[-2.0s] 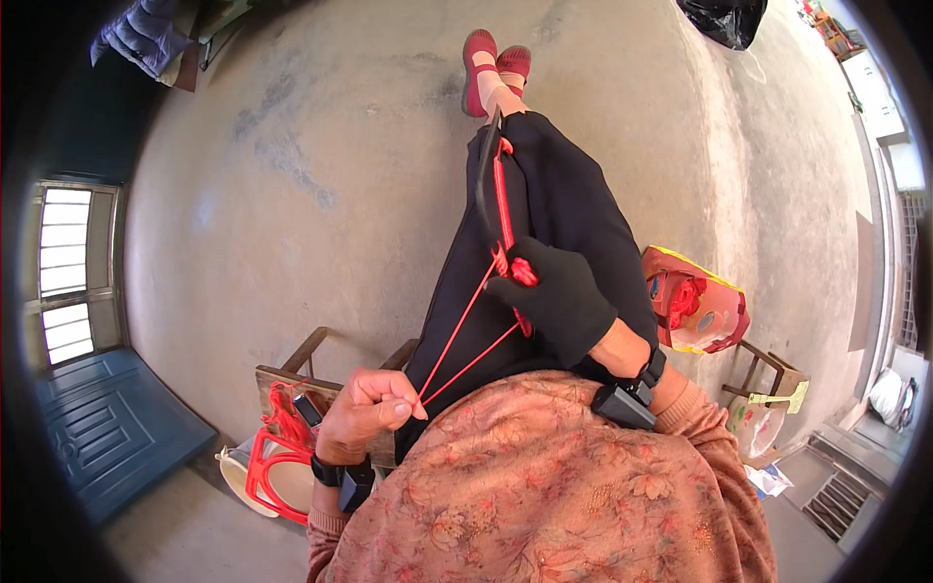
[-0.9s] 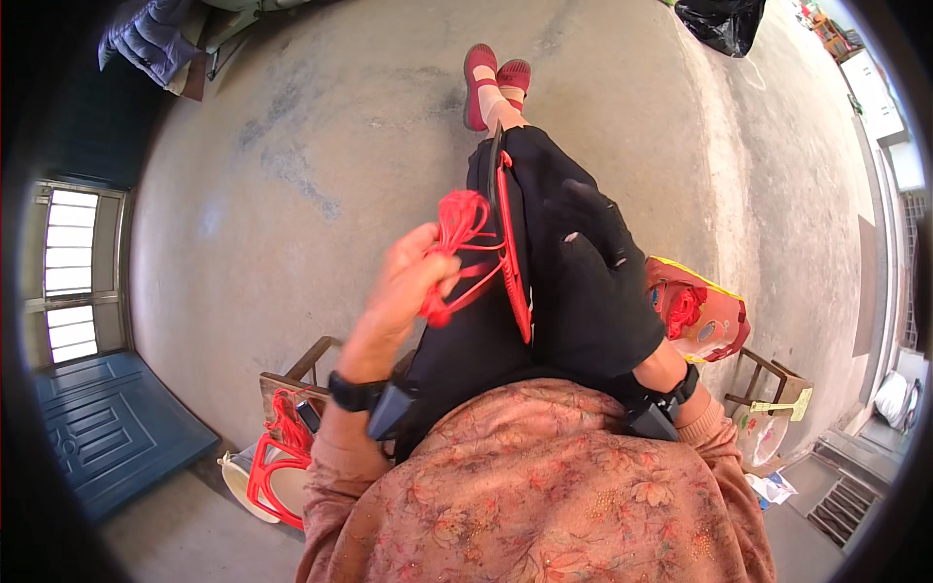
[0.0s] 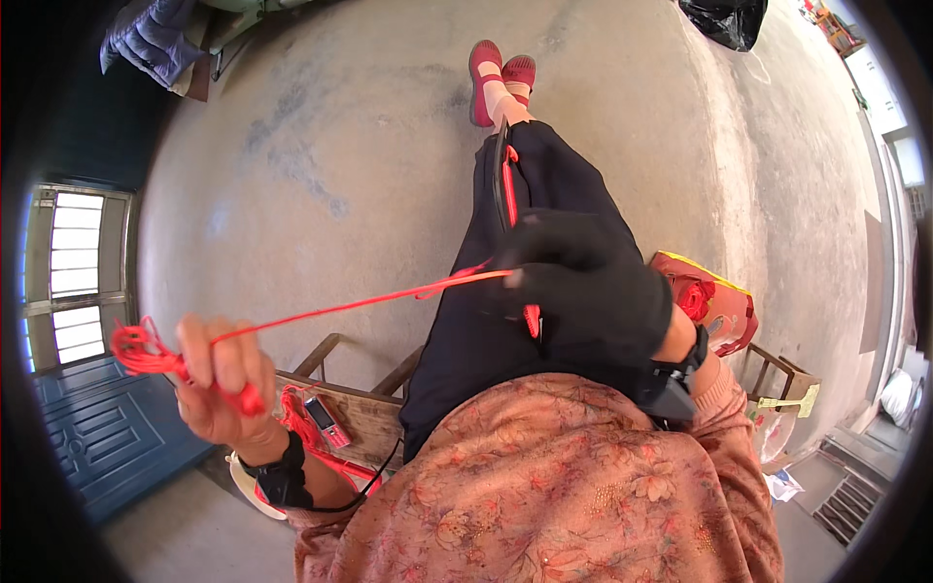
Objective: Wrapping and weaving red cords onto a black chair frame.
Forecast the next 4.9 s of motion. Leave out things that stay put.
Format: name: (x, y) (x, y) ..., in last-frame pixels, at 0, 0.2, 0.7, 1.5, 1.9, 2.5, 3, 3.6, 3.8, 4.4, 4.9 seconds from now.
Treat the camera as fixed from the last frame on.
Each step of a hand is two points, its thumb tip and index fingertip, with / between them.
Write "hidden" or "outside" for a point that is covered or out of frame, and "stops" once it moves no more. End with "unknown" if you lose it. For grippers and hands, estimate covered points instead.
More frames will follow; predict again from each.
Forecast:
bundle of red cord: (182, 364) (341, 271) (447, 245) (458, 235) (459, 227) (506, 205) (805, 443) (521, 264) (514, 266) (575, 191) (396, 265)
black chair frame partly wrapped in red cord: (507, 226) (507, 226) (507, 226) (507, 226) (507, 226) (506, 230) (509, 228) (499, 230) (490, 233) (508, 231) (508, 231)
left hand: (162, 384)/(198, 383) (380, 261)/(395, 266) (485, 275)/(477, 266) (508, 266)/(493, 235) (483, 246)/(481, 244) (501, 244)/(488, 206) (476, 284)/(560, 297) (399, 367)/(416, 366) (412, 403)/(421, 417) (428, 225)/(439, 192) (380, 254)/(409, 257)
right hand: (507, 284)/(503, 280) (614, 322)/(604, 330) (647, 425)/(645, 404) (681, 452)/(674, 444) (716, 393)/(718, 373) (515, 231)/(515, 224) (807, 390)/(799, 340) (514, 253)/(508, 238) (507, 262)/(502, 246) (573, 189)/(571, 183) (539, 216)/(549, 172)

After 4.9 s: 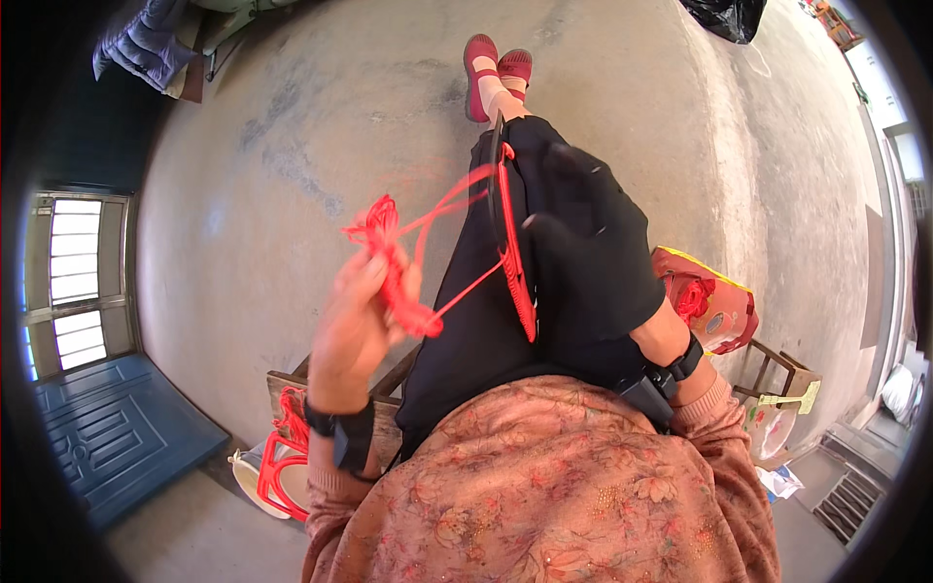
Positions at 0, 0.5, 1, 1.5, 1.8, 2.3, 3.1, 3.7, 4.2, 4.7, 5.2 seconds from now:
bundle of red cord: (389, 270) (301, 295) (454, 245) (489, 200) (525, 221) (634, 364) (510, 327) (498, 347) (532, 306) (493, 228) (394, 256)
black chair frame partly wrapped in red cord: (506, 230) (506, 230) (506, 230) (506, 230) (506, 230) (506, 230) (480, 233) (447, 233) (486, 227) (492, 233) (495, 229)
left hand: (373, 259)/(402, 260) (303, 308)/(315, 287) (489, 259)/(469, 240) (449, 219)/(479, 208) (455, 222)/(483, 221) (379, 216)/(458, 216) (395, 329)/(407, 327) (438, 283)/(445, 271) (421, 284)/(424, 270) (456, 239)/(471, 221) (382, 233)/(398, 222)
right hand: (535, 218)/(546, 171) (567, 355)/(550, 361) (616, 303)/(610, 278) (531, 222)/(530, 209) (546, 217)/(547, 215) (668, 372)/(658, 353) (504, 308)/(519, 269) (488, 338)/(495, 292) (542, 310)/(544, 279) (509, 233)/(500, 200) (542, 272)/(534, 250)

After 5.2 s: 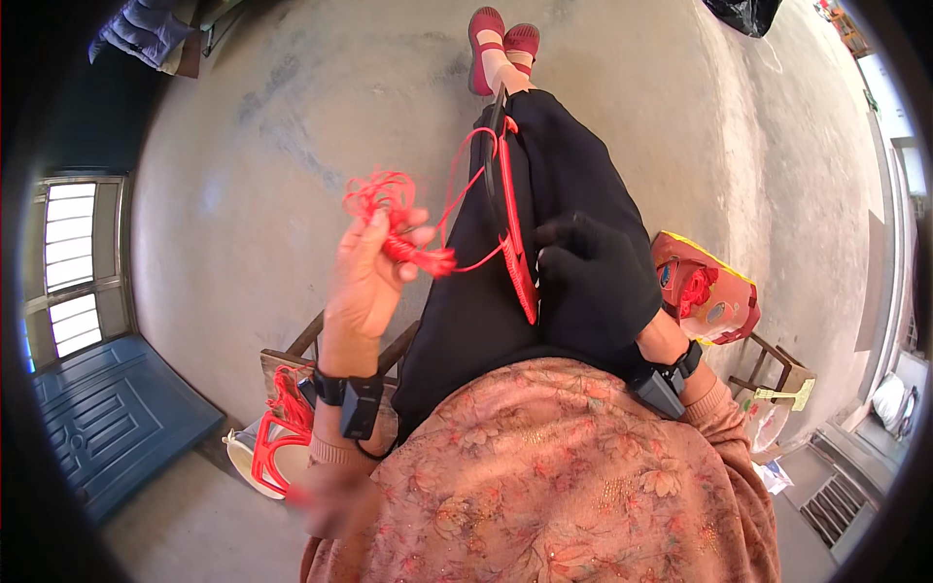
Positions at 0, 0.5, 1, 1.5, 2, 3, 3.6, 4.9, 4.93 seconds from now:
bundle of red cord: (394, 233) (289, 483) (480, 233) (421, 179) (683, 237) (568, 198) (459, 196) (468, 230) (464, 227)
left hand: (382, 209)/(399, 197) (290, 513)/(323, 491) (510, 264)/(492, 236) (406, 191)/(430, 164) (410, 232)/(490, 273) (374, 361)/(420, 366) (450, 195)/(464, 185) (522, 254)/(489, 247) (511, 249)/(481, 246)
right hand: (550, 254)/(542, 231) (472, 276)/(458, 240) (593, 376)/(579, 371) (551, 194)/(548, 173) (679, 222)/(644, 159) (552, 218)/(554, 213) (553, 187)/(550, 151) (599, 364)/(590, 360) (603, 340)/(595, 334)

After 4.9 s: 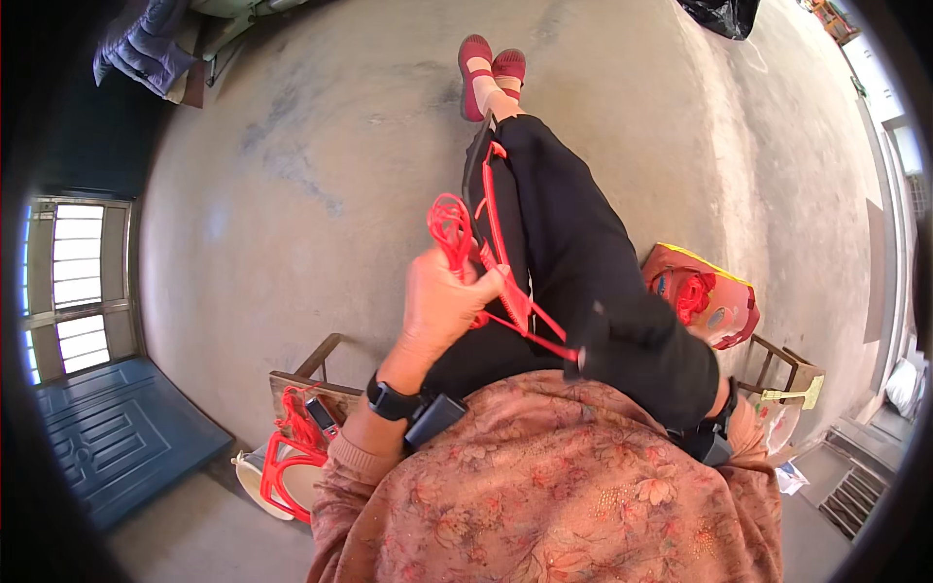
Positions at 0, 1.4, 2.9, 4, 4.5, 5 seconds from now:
bundle of red cord: (455, 245) (595, 282) (488, 188) (440, 252) (402, 210) (544, 180)
left hand: (499, 263)/(471, 262) (461, 270)/(485, 306) (477, 226)/(484, 207) (487, 270)/(466, 260) (405, 205)/(434, 197) (412, 225)/(450, 229)
right hand: (583, 338)/(575, 332) (626, 309)/(594, 271) (504, 233)/(494, 215) (573, 353)/(567, 348) (557, 186)/(550, 169) (559, 212)/(546, 193)

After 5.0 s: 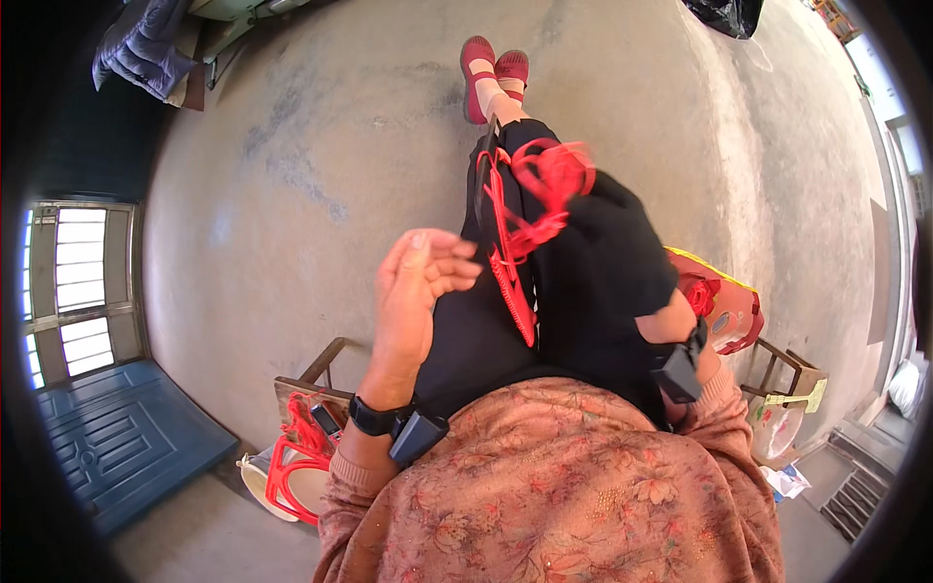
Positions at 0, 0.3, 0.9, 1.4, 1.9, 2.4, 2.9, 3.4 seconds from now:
bundle of red cord: (551, 192) (672, 440) (498, 270) (505, 197) (398, 287) (240, 375) (456, 250) (433, 255)
left hand: (416, 238)/(455, 240) (408, 244)/(483, 283) (405, 377)/(423, 382) (472, 231)/(478, 206) (383, 280)/(396, 294) (242, 393)/(276, 394) (505, 271)/(480, 251) (471, 257)/(456, 258)
right hand: (566, 225)/(553, 205) (633, 237)/(601, 236) (483, 283)/(495, 253) (514, 200)/(509, 192) (537, 260)/(542, 214) (524, 285)/(516, 292) (574, 421)/(565, 407) (612, 339)/(608, 325)

